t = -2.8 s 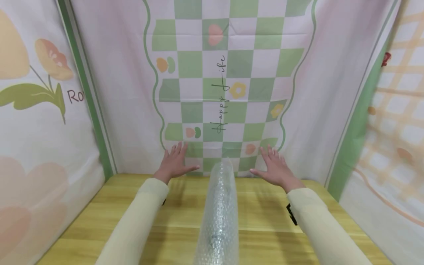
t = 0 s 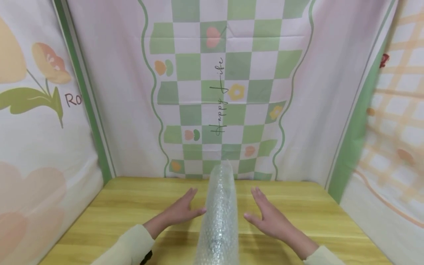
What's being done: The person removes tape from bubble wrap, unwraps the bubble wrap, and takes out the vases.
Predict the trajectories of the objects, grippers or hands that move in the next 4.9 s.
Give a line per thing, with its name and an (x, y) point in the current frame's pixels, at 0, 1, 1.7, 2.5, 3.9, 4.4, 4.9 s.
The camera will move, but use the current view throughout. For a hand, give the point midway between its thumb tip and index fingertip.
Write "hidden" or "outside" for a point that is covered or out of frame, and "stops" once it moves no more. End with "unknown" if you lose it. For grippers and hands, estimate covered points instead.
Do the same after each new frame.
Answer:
left hand: (209, 198) (221, 209) (225, 213) stops
right hand: (257, 201) (245, 217) (239, 225) (234, 227) (237, 228) stops

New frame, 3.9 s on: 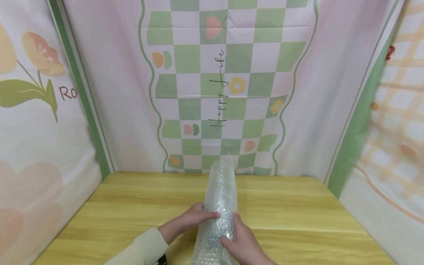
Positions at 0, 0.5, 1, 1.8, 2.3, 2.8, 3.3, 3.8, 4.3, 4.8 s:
right hand: (236, 225) (237, 223) (237, 222) (238, 220) (240, 219) (240, 220) (240, 221) (241, 220) (240, 217) (244, 206)

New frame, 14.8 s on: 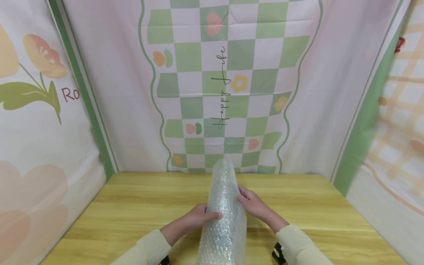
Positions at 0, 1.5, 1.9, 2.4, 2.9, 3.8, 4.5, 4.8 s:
right hand: (245, 187) (248, 190) (248, 189) (249, 186) (249, 181) (241, 177) stops

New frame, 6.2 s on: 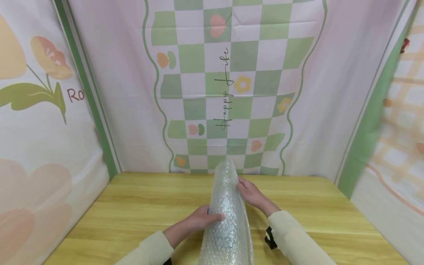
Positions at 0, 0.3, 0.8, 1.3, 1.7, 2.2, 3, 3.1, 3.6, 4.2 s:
bubble wrap around a vase: (227, 218) (227, 218) (227, 218) (230, 218) (232, 217) (233, 217) (235, 218) stops
right hand: (244, 179) (244, 179) (247, 178) (251, 178) (253, 181) (259, 187) (264, 198) (265, 200) (267, 204) (271, 210)

